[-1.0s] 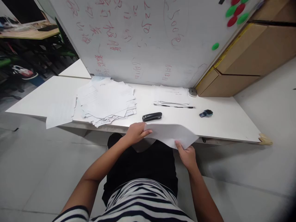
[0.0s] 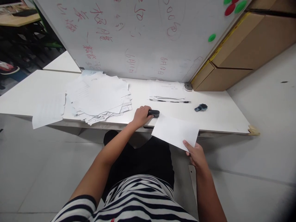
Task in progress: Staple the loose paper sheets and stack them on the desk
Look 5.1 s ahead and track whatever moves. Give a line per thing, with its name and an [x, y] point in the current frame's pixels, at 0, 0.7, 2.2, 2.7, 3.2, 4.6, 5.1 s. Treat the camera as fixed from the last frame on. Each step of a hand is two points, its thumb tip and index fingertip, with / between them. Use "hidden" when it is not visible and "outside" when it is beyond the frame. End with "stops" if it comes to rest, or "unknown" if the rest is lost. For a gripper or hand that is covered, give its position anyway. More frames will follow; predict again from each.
white paper sheets: [176, 131] [170, 131] [167, 132] [166, 130] [168, 126] [180, 125] [168, 125]
left hand: [152, 116]/[151, 111] [150, 116]/[151, 110] [161, 103]/[160, 101] [165, 105]/[161, 100] [163, 106]/[164, 103] [147, 113]/[144, 110] [145, 113]/[144, 110]
right hand: [183, 140]/[184, 143] [180, 138]/[182, 141] [178, 138]/[178, 137] [177, 140]/[176, 139] [176, 141]/[175, 139] [195, 140]/[194, 144] [185, 137]/[184, 140]

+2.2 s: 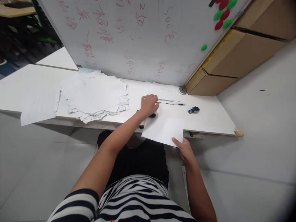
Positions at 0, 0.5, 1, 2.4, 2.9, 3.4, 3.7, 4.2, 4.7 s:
white paper sheets: [163, 131] [162, 129] [164, 126] [175, 124] [164, 124] [162, 125] [161, 118] [161, 93] [159, 90]
black stapler: [148, 114] [143, 115] [144, 114] [143, 111] stops
left hand: [157, 105]/[156, 103] [161, 107]/[158, 102] [159, 108]/[160, 105] [144, 114]/[141, 111] [142, 114]/[140, 111] [142, 114]/[140, 111] [143, 114]/[140, 111] stops
right hand: [172, 138]/[172, 138] [172, 140]/[171, 140] [171, 141]/[170, 140] [188, 140]/[188, 144] [179, 137]/[178, 140] [177, 138]/[177, 141] [177, 132]/[177, 133] [172, 98]/[174, 96] [171, 103]/[179, 99]

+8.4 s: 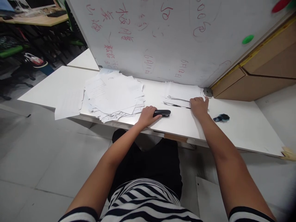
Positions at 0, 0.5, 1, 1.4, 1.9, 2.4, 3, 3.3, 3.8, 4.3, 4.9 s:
left hand: [161, 116]/[156, 112] [161, 116]/[157, 112] [160, 116]/[156, 112] [158, 114]/[156, 107] [132, 107]/[125, 96] [131, 108]/[129, 101] [128, 106]/[131, 101] [132, 107]/[130, 105] [132, 107]/[131, 104] [132, 106]/[132, 103] [131, 106]/[133, 103]
right hand: [193, 102]/[191, 103] [191, 101]/[190, 102] [191, 107]/[191, 104] [194, 113]/[193, 110] stops

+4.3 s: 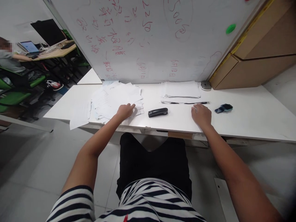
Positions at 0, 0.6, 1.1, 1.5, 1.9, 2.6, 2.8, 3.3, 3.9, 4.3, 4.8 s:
white paper sheets: [120, 98] [121, 98] [121, 97] [136, 103] [153, 125] [152, 126] [152, 127] [155, 119] [159, 111] [162, 121] [191, 137]
left hand: [132, 109]/[133, 107] [131, 110]/[133, 107] [130, 108]/[130, 106] [125, 111]/[120, 108] [136, 117]/[134, 116] [134, 120]/[134, 120] [132, 119]/[132, 118] [134, 114]/[132, 111] [148, 116]/[148, 114] [151, 125]/[151, 121] [166, 113]/[166, 105]
right hand: [194, 108]/[194, 106] [194, 108]/[193, 106] [194, 107]/[193, 106] [194, 107]/[193, 106] [182, 118]/[177, 112] [171, 128]/[170, 126] [171, 128]/[170, 125] [172, 120]/[172, 116] [169, 114]/[169, 113] [175, 127]/[175, 127] [200, 145]/[199, 145]

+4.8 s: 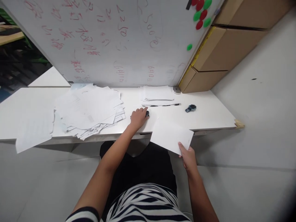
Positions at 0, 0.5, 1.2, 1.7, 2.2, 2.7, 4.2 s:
black stapler: [144, 115] [143, 117] [143, 118] [142, 118] [140, 119] [138, 118] [141, 118]
white paper sheets: [171, 136] [165, 131] [164, 133] [161, 133] [162, 132] [164, 130] [163, 135]
left hand: [148, 116]/[147, 108] [142, 120]/[147, 116] [142, 122]/[146, 118] [142, 122]/[146, 117] [151, 108]/[146, 101] [152, 111]/[147, 101] [137, 112]/[136, 119]
right hand: [178, 142]/[178, 142] [174, 137]/[175, 136] [173, 137]/[173, 137] [170, 137]/[171, 136] [171, 135]/[172, 135] [173, 132]/[174, 133] [175, 137]/[176, 141]

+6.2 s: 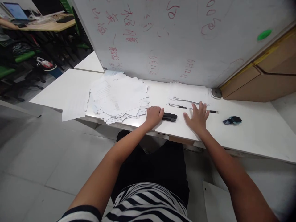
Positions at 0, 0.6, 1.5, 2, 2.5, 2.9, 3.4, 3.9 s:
white paper sheets: hidden [124, 96] [124, 96] [126, 93] [124, 92] [127, 83] [132, 90] [140, 84]
left hand: [163, 109]/[160, 115] [164, 113]/[162, 119] [153, 108]/[148, 100] [132, 104]/[130, 102] [125, 101]/[125, 104] [134, 92]/[135, 91] [147, 97]/[142, 96] [141, 85]/[141, 87]
right hand: [186, 113]/[194, 104] [180, 117]/[185, 110] unknown

